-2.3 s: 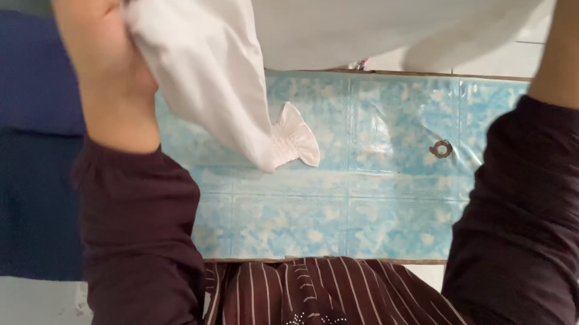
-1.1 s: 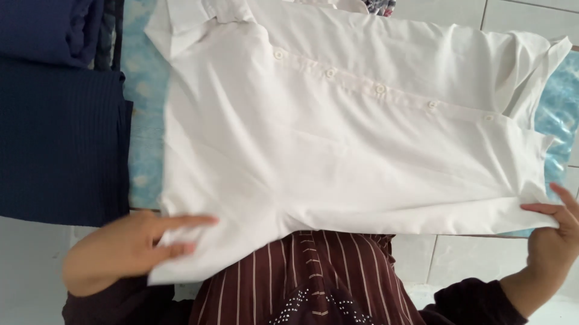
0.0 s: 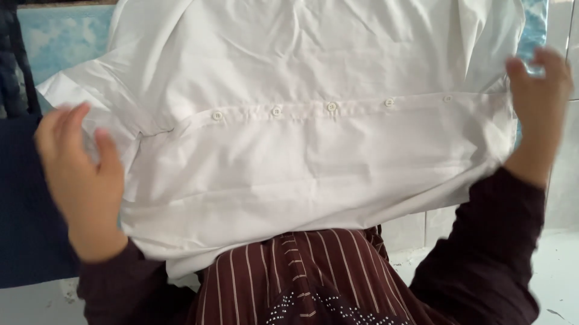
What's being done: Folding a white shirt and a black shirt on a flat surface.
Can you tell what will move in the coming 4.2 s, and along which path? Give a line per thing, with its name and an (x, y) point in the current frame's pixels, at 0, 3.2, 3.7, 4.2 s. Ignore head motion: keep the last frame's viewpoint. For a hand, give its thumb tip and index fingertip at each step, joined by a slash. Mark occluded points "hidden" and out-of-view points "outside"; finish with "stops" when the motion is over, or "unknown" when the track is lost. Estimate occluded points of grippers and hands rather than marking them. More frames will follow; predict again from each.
white button-up shirt: (312, 117) (310, 95) stops
left hand: (101, 135)/(84, 117) (108, 97)/(66, 70) stops
right hand: (512, 74)/(534, 62) (551, 69)/(546, 67) (536, 88)/(541, 80) (541, 65)/(542, 78)

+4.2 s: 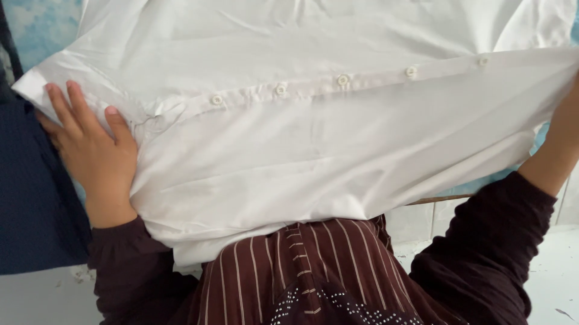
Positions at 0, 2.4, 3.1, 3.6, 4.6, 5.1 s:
white button-up shirt: (317, 104) (285, 110) (284, 113) (301, 91) (288, 135) (291, 136)
left hand: (111, 117)/(72, 91) (137, 217)/(98, 209) (46, 223)/(64, 233) unknown
right hand: (563, 66)/(563, 79) (514, 136)/(515, 137) (526, 130)/(514, 124) (540, 116)/(526, 109) (501, 193)/(525, 177) (542, 117)/(543, 121)

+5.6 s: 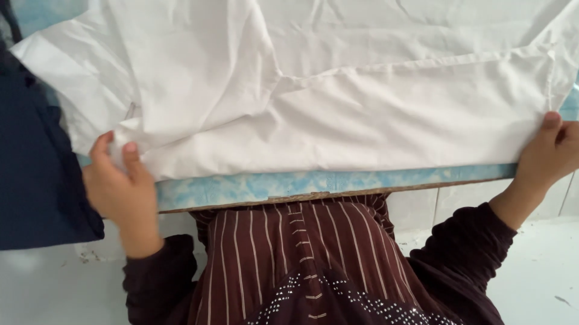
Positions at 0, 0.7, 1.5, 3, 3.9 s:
white button-up shirt: (303, 90) (305, 88) (291, 83) (302, 76) (330, 85)
left hand: (139, 145)/(112, 136) (230, 144)/(215, 133) (161, 151)/(91, 128) (140, 149)/(157, 126) (154, 166)/(158, 157)
right hand: (548, 126)/(544, 138) (470, 116)/(526, 97) (508, 94)/(514, 97) unknown

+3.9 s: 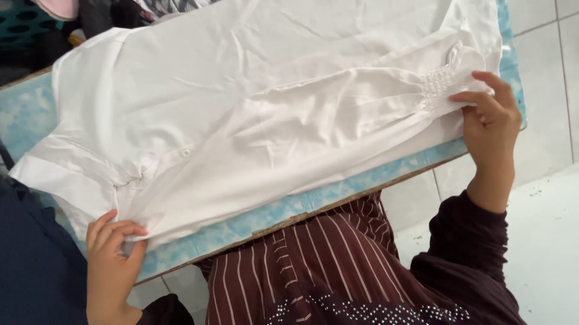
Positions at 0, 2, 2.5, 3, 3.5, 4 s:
white button-up shirt: (276, 122) hidden hidden (271, 129) (278, 138) (267, 145)

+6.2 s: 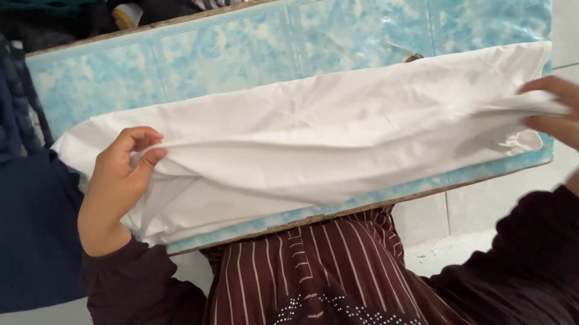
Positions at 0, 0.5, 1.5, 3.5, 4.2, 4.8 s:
white button-up shirt: (303, 144) (313, 146) (314, 149) (314, 145) (312, 150) (291, 148)
left hand: (164, 149)/(159, 138) (165, 156)/(162, 141) (123, 164)/(106, 151) (188, 167)/(179, 142) (180, 142)/(173, 135) (97, 205)/(92, 174)
right hand: (536, 121)/(538, 99) outside/(571, 63) (528, 128)/(547, 122) (503, 98)/(507, 66) (505, 78)/(520, 73) (445, 135)/(464, 109)

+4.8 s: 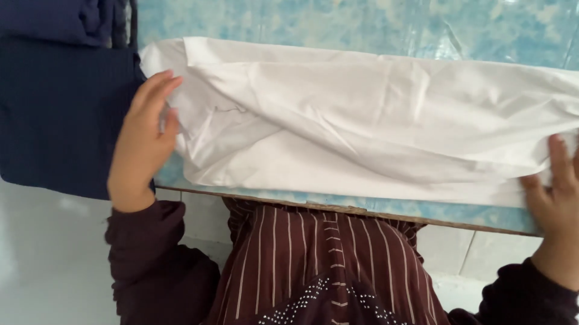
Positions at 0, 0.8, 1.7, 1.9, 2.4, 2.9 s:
white button-up shirt: (362, 126) (389, 132) (401, 130) (401, 132) (392, 143) (394, 140)
left hand: (171, 112)/(179, 80) (232, 105)/(259, 92) (221, 82)/(212, 62) (211, 103)/(201, 86) (193, 113)/(180, 88) (246, 131)/(273, 108)
right hand: (518, 172)/(553, 150) outside (562, 106)/outside (552, 99)/(577, 71) (497, 106)/(507, 81) outside

